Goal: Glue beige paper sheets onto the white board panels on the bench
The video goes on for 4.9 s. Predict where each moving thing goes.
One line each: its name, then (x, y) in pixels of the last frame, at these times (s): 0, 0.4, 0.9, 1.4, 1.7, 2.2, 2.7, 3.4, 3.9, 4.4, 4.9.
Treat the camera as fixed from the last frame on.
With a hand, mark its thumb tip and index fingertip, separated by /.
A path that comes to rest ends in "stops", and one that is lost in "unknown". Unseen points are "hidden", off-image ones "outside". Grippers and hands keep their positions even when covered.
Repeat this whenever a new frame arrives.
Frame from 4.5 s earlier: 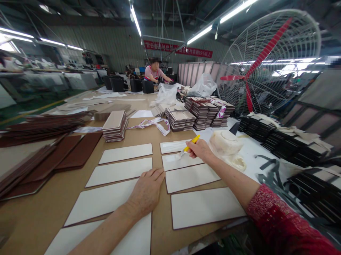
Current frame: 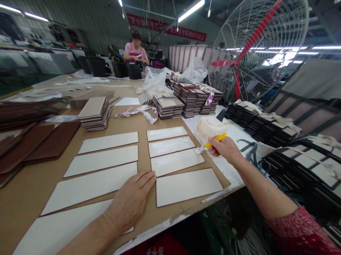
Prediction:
yellow-handled glue brush: (211, 143) (197, 155) (177, 160) (201, 152) (212, 150) (199, 166) (184, 178) (199, 174) (228, 170) (228, 169) (187, 192)
left hand: (141, 191)/(156, 177) (141, 209)/(159, 192) (145, 202)/(157, 182) (144, 202)/(157, 183) (145, 202)/(157, 183) (140, 217)/(160, 198) (147, 224)/(161, 203) (150, 223)/(162, 207) (149, 225)/(162, 210) (148, 223)/(161, 207) (151, 226)/(161, 212)
right hand: (209, 140)/(210, 146) (197, 150)/(195, 152) (176, 156)/(175, 160) (200, 149)/(199, 152) (210, 147)/(210, 150) (200, 160)/(198, 163) (183, 171)/(183, 175) (196, 168)/(197, 175) (224, 165)/(225, 170) (227, 165)/(225, 168) (186, 185)/(186, 190)

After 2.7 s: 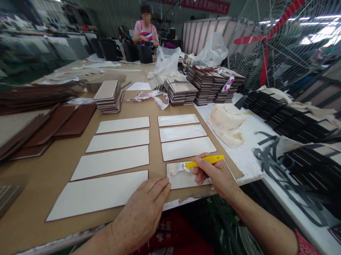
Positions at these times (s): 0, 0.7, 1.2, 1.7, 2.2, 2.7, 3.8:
yellow-handled glue brush: (196, 164) (211, 162) (244, 162) (246, 160) (198, 177) (234, 174) (208, 120)
left hand: (158, 200)/(171, 185) (161, 200)/(172, 188) (160, 202)/(172, 190) (159, 200)/(171, 188) (162, 202)/(171, 192) (161, 203)/(172, 193) (149, 168)/(163, 160)
right hand: (196, 157)/(194, 161) (209, 156)/(209, 162) (241, 156)/(241, 161) (246, 155)/(243, 158) (198, 171)/(197, 176) (232, 166)/(231, 171) (214, 118)/(211, 121)

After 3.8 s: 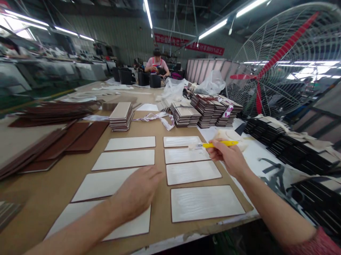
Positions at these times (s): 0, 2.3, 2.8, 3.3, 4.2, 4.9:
yellow-handled glue brush: (212, 145) (182, 133) (188, 132) (186, 146) (209, 142) (195, 146)
left hand: (154, 192)/(168, 184) (156, 151)/(166, 147) (155, 151)/(164, 147) (157, 164)/(167, 164) stops
right hand: (217, 144)/(215, 146) (181, 131)/(181, 135) (187, 130)/(186, 133) (185, 143)/(185, 147) (208, 141)/(208, 146) (194, 144)/(194, 149)

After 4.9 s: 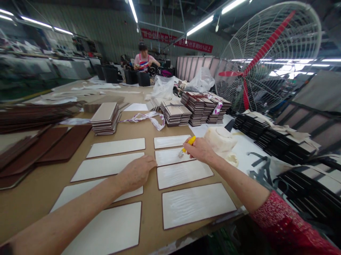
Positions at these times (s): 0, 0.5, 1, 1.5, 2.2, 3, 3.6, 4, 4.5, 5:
yellow-handled glue brush: (187, 147) (153, 128) (105, 131) (102, 133) (128, 132) (141, 126) (103, 139) (120, 137) (144, 134) (142, 133)
left hand: (148, 169)/(160, 168) (91, 161)/(105, 154) (86, 162)/(94, 158) (86, 161)/(93, 160) (85, 163)/(92, 160) (85, 164)/(91, 162) (80, 164)/(89, 163) stops
right hand: (186, 145)/(186, 149) (152, 125)/(150, 128) (105, 127)/(105, 132) (102, 130)/(102, 135) (125, 130)/(127, 133) (139, 124)/(139, 126) (100, 138)/(99, 142) (119, 137)/(119, 139) (143, 133)/(143, 136) (141, 131)/(141, 134)

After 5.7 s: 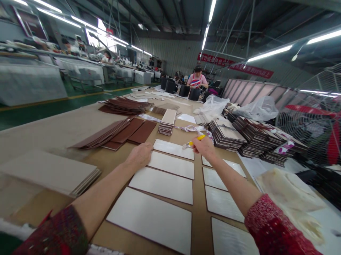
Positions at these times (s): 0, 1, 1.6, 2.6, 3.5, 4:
yellow-handled glue brush: (194, 142) (163, 148) (180, 152) (187, 155) (160, 151) (162, 153)
left hand: (148, 151)/(153, 150) (140, 165)/(147, 164) (142, 163)/(145, 165) (142, 163)/(146, 164) (139, 165)/(143, 167) (139, 166)/(142, 167)
right hand: (191, 139)/(191, 142) (164, 146)/(162, 147) (179, 150)/(180, 155) (185, 152)/(187, 158) (160, 149)/(159, 153) (159, 152)/(160, 157)

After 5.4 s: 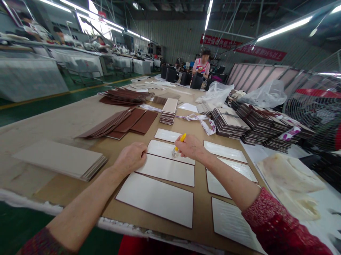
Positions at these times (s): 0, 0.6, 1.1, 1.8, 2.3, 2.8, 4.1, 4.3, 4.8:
yellow-handled glue brush: (179, 145) (183, 144) (195, 146) (163, 148) (164, 155) (196, 161) (157, 158) (155, 154) (186, 165)
left hand: (143, 153)/(145, 155) (143, 153)/(146, 154) (144, 153)/(147, 155) (137, 172)/(142, 172) (136, 173)/(141, 174) (136, 174)/(138, 175) (133, 175)/(135, 175) stops
right hand: (177, 145)/(178, 150) (183, 143)/(183, 147) (194, 141)/(195, 150) (162, 146)/(160, 150) (164, 152)/(163, 155) (195, 159)/(195, 162) (155, 155)/(156, 160) (154, 152)/(152, 157) (184, 164)/(185, 167)

